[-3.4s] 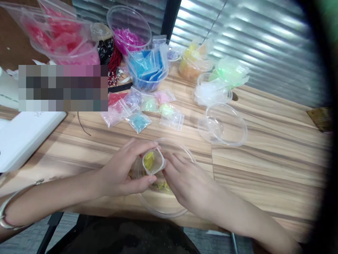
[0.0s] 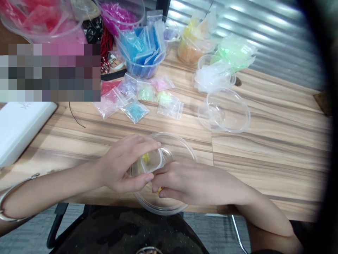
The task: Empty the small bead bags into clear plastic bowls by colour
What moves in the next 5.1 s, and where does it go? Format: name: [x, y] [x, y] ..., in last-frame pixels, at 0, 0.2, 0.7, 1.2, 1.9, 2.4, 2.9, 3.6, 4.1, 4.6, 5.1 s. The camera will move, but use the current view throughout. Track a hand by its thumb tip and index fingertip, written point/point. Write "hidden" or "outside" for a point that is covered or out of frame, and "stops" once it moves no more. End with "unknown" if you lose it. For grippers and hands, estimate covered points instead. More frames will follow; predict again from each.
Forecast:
small clear bag of yellow beads: [149, 160] [149, 161] [149, 161] [149, 162] [148, 163] [151, 167] [148, 170] stops
left hand: [149, 174]/[164, 145] [149, 176]/[165, 145] [151, 179]/[163, 148] [150, 180]/[164, 148] [152, 189]/[159, 144] [154, 191]/[163, 147] [157, 194]/[168, 152] [157, 194]/[168, 152] [158, 196]/[169, 153] [158, 196]/[167, 154] [157, 196]/[167, 155]
right hand: [162, 192]/[157, 195] [163, 192]/[157, 194] [166, 195]/[159, 196] [169, 190]/[161, 199] [167, 181]/[164, 192] [176, 159]/[175, 163] [169, 178]/[157, 171] [167, 177]/[160, 175] [165, 176]/[159, 176] [164, 177]/[160, 176] [166, 179]/[161, 181]

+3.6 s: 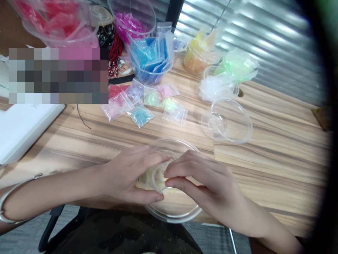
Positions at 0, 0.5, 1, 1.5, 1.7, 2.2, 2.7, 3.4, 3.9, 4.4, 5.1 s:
small clear bag of yellow beads: [154, 177] [153, 178] [154, 178] [154, 178] [154, 178] [152, 179] [153, 179] [152, 180] [152, 181] [149, 185] [151, 184]
left hand: [161, 201]/[174, 159] [162, 203]/[176, 160] [162, 203]/[174, 161] [161, 203]/[173, 162] [161, 202]/[175, 161] [163, 202]/[173, 164] [162, 202]/[174, 163] [163, 205]/[175, 163] [163, 205]/[174, 166] [159, 206]/[175, 160] [159, 201]/[173, 167]
right hand: [173, 184]/[166, 183] [171, 184]/[165, 183] [170, 185]/[166, 183] [171, 186]/[167, 188] [170, 186]/[166, 185] [169, 186]/[165, 184] [170, 185]/[164, 186] [180, 196]/[159, 186] [178, 201]/[160, 180] [155, 216]/[143, 167] [183, 192]/[160, 201]

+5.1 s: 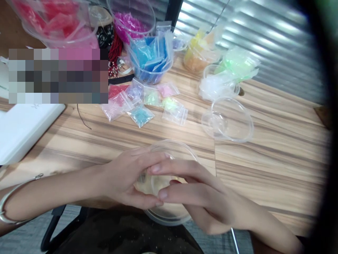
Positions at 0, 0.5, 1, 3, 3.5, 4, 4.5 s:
small clear bag of yellow beads: [151, 183] [150, 171] [151, 170] [152, 175] [153, 175] [153, 177] [154, 179]
left hand: [160, 201]/[174, 166] [160, 194]/[166, 148] [161, 189]/[168, 149] [159, 193]/[173, 156] [159, 195]/[174, 156] [159, 200]/[175, 160] [160, 197]/[171, 165]
right hand: [183, 192]/[161, 201] [170, 173]/[156, 161] [170, 186]/[154, 190] unknown

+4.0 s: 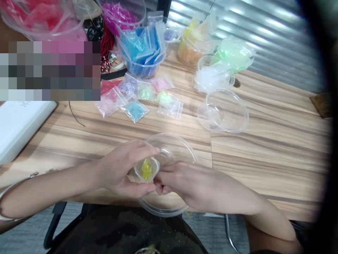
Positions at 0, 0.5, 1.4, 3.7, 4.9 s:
small clear bag of yellow beads: [146, 169] [148, 171] [150, 171] [152, 177] [149, 165]
left hand: [154, 192]/[167, 151] [155, 189]/[164, 157] [158, 193]/[166, 146] [158, 201]/[172, 156] [153, 181]/[163, 146]

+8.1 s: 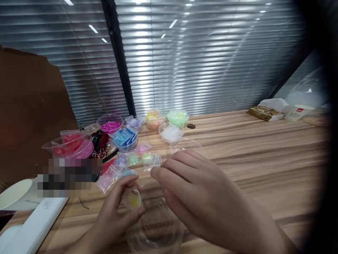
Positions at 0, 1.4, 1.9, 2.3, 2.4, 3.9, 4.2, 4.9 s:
clear plastic bowl: [155, 226] [158, 203] [220, 114] [207, 159] [194, 164] hidden [184, 163] [180, 164]
clear plastic bowl: [187, 149] [187, 149] [187, 149] [187, 149] [187, 149] [47, 136] hidden hidden
right hand: [159, 184]/[157, 192] [160, 182]/[149, 179] [221, 111]/[218, 107] [197, 144]/[198, 145] [189, 148]/[191, 149] unknown

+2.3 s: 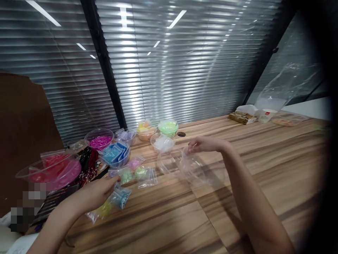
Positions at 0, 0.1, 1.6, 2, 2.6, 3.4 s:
clear plastic bowl: [200, 168] [188, 174] hidden [178, 175] [174, 177] [171, 162]
clear plastic bowl: [172, 164] [172, 164] [30, 161] hidden hidden [157, 181]
right hand: [189, 153]/[190, 154] [182, 158]/[184, 159] unknown

